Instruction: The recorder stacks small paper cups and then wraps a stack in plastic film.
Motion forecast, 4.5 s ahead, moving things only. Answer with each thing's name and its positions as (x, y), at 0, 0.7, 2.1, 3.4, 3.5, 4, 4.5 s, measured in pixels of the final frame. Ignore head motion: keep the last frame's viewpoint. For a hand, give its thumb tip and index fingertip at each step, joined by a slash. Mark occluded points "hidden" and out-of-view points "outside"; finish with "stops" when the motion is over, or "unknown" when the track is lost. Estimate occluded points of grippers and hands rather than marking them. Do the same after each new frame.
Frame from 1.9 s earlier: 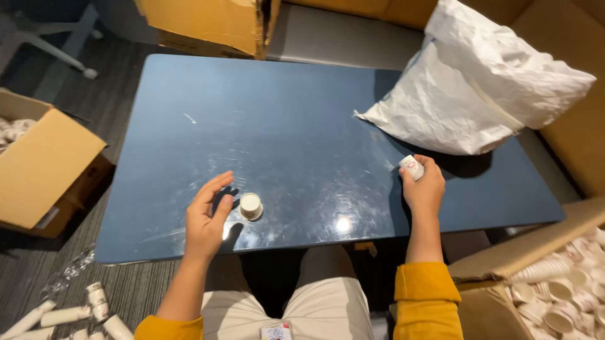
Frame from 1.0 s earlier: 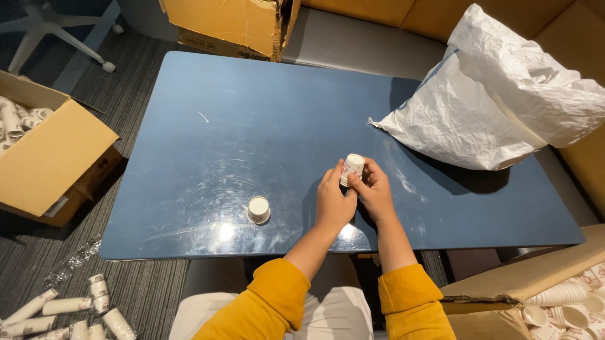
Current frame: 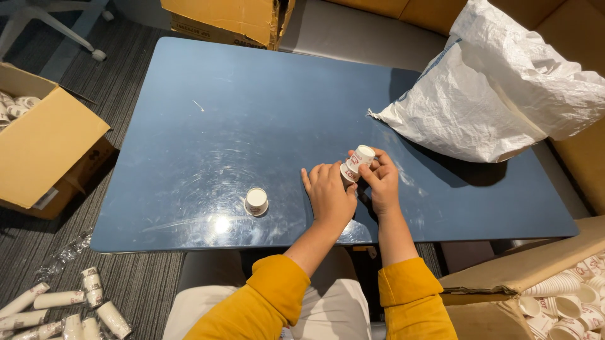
short stack of paper cups: (349, 174) (345, 180) (345, 180) (345, 180) (345, 180) (345, 180) (338, 187)
small white paper cup: (361, 158) (363, 167) (263, 190) (261, 202) stops
left hand: (354, 187)/(340, 166) (352, 181)/(351, 154) (253, 201)/(257, 174) (256, 200)/(258, 194) (254, 200)/(257, 194) (273, 203)/(275, 194) (344, 201)/(334, 179)
right hand: (360, 165)/(363, 150) (359, 176)/(371, 155) (272, 197)/(269, 178) (261, 201)/(263, 190) (259, 201)/(259, 190) (350, 178)/(365, 162) (342, 188)/(347, 167)

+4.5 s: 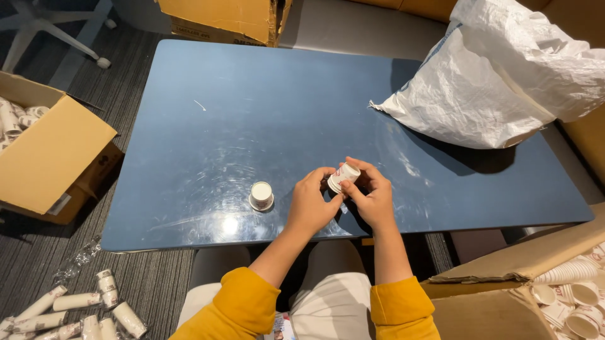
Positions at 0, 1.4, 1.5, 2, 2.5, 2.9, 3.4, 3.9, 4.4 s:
small white paper cup: (348, 173) (264, 183) (259, 185) (262, 188) (262, 194) (261, 197) (263, 192) stops
small white paper cup: hidden hidden hidden hidden hidden hidden hidden (346, 178) (367, 174)
left hand: (346, 195)/(335, 173) (249, 187)/(251, 167) (247, 188)/(249, 171) (249, 191)/(256, 179) (254, 192)/(257, 184) (257, 193)/(257, 190) (246, 188)/(241, 180) (342, 202)/(329, 163) (348, 200)/(339, 172)
right hand: (344, 182)/(348, 161) (276, 188)/(282, 168) (272, 188)/(275, 174) (270, 194)/(270, 176) (270, 198)/(264, 183) (268, 203)/(261, 188) (325, 185)/(326, 171) (338, 184)/(350, 163) (366, 177)/(375, 164)

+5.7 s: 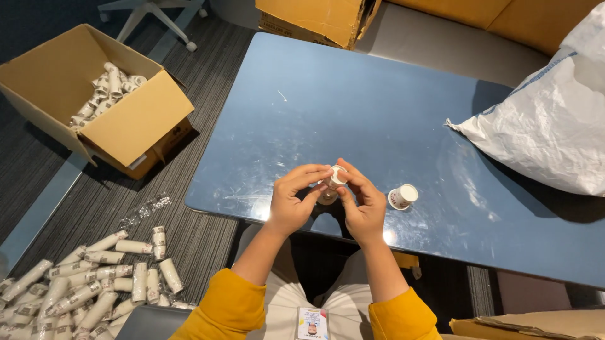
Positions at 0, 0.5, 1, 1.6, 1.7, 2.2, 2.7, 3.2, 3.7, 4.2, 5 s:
short stack of paper cups: (402, 196) (402, 196) (402, 196) (399, 192) (400, 194) (334, 179) (328, 190) (329, 193) hidden hidden hidden
small white paper cup: (336, 178) (329, 189) (329, 189) (326, 187) (326, 187) hidden hidden hidden hidden hidden hidden
left hand: (320, 184)/(329, 170) (327, 184)/(326, 183) (327, 185)/(327, 183) (384, 221)/(385, 193) (385, 217)/(390, 189) (324, 187)/(332, 166) (320, 196)/(326, 180) (318, 203)/(326, 185) (324, 217)/(328, 213) outside outside/(565, 286)
right hand: (338, 188)/(341, 171) (331, 197)/(333, 176) (366, 194)/(370, 183) (393, 196)/(406, 180) (395, 197)/(408, 188) (344, 186)/(346, 169) (337, 196)/(337, 180) (333, 206)/(336, 184) (495, 329)/(529, 298) outside outside

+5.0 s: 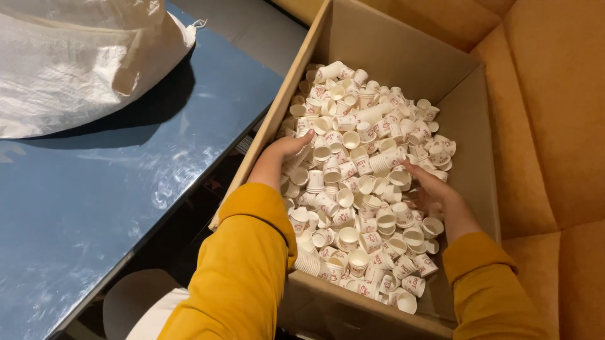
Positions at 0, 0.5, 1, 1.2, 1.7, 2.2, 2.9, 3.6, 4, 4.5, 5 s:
bunch of printed paper cups: hidden (339, 159) (339, 168) (348, 169) (381, 156) (20, 179) (35, 182) (58, 191) stops
small white paper cup with red print: hidden hidden hidden hidden hidden hidden hidden (14, 168) (14, 168) (14, 168) (22, 185)
left hand: (317, 132)/(293, 137) (328, 162)/(313, 171) (332, 167)/(322, 156) (339, 168)/(331, 155) (372, 151)/(357, 122) (62, 149)/(54, 126) (11, 157)/outside outside outside outside (2, 209)/outside
right hand: (404, 160)/(402, 167) (350, 172)/(363, 175) (354, 158)/(339, 167) (364, 154)/(351, 159) (416, 143)/(398, 131) (74, 120)/(83, 118) (98, 140)/(106, 129) (138, 120)/(142, 113) (144, 125)/(151, 116) (105, 140)/(122, 121) outside

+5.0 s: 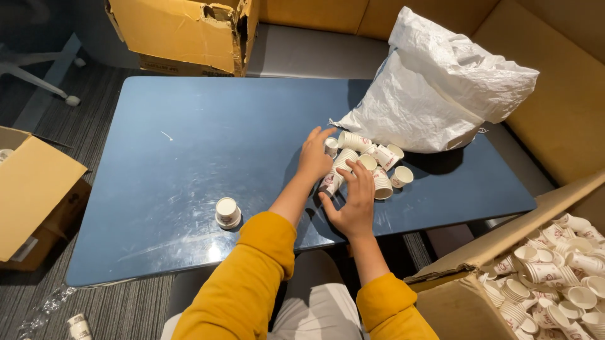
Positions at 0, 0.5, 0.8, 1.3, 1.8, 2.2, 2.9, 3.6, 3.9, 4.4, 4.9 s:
upside-down stack of paper cups: (227, 212) (227, 212) (227, 212) (254, 192) (251, 197) (248, 199) (247, 199) (245, 202) (245, 203) (243, 204) (242, 211)
small white paper cup with red print: (330, 147) (343, 168) (174, 202) (211, 222) (216, 235) (215, 231) (213, 235) (213, 236) (213, 236) (213, 237) (195, 219)
left hand: (323, 153)/(329, 126) (342, 176)/(348, 153) (165, 203)/(175, 185) (202, 216)/(215, 206) (216, 236)/(230, 210) (215, 237)/(228, 217) (214, 237)/(228, 210) (216, 238)/(230, 210) (216, 239)/(231, 210) (216, 239)/(230, 209) (196, 222)/(203, 195)
right hand: (322, 194)/(340, 170) (357, 180)/(372, 168) (276, 208)/(279, 181) (257, 193)/(258, 168) (254, 199)/(255, 173) (251, 202)/(252, 176) (249, 202)/(250, 176) (247, 205)/(246, 179) (247, 207)/(246, 179) (252, 203)/(246, 180) (242, 224)/(234, 191)

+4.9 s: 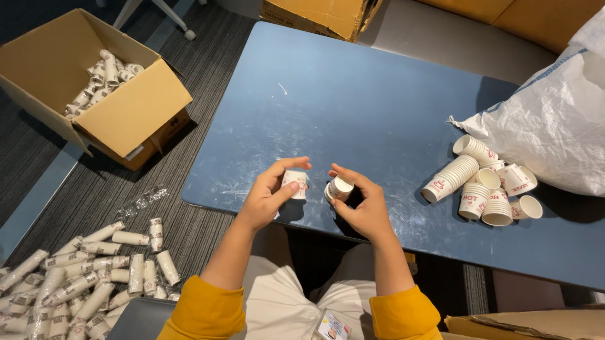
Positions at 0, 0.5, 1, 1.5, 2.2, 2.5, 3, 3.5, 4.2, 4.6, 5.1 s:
small white paper cup with red print: (295, 184) (293, 173) (341, 183) (344, 171) (339, 184) (337, 184) (338, 177) stops
short stack of cups printed HOT: (474, 201) (474, 201) (474, 201) (474, 201) (474, 201) (474, 201) (474, 201) (474, 201) (473, 197) (461, 221) (479, 229)
left hand: (298, 188)/(310, 163) (290, 172)/(296, 162) (333, 194)/(333, 166) (339, 178)/(341, 155) (330, 187)/(339, 172) (327, 190)/(337, 173) (352, 218)/(357, 212) (436, 215)/(436, 178) (437, 212)/(437, 177) (441, 212)/(446, 204) (430, 196)/(430, 191)
right hand: (333, 201)/(334, 167) (355, 192)/(366, 169) (346, 198)/(361, 179) (354, 180)/(357, 164) (347, 195)/(350, 179) (344, 195)/(348, 178) (472, 195)/(489, 188) (472, 195)/(500, 195) (458, 210)/(481, 207) (443, 230)/(466, 216) (454, 227)/(470, 211)

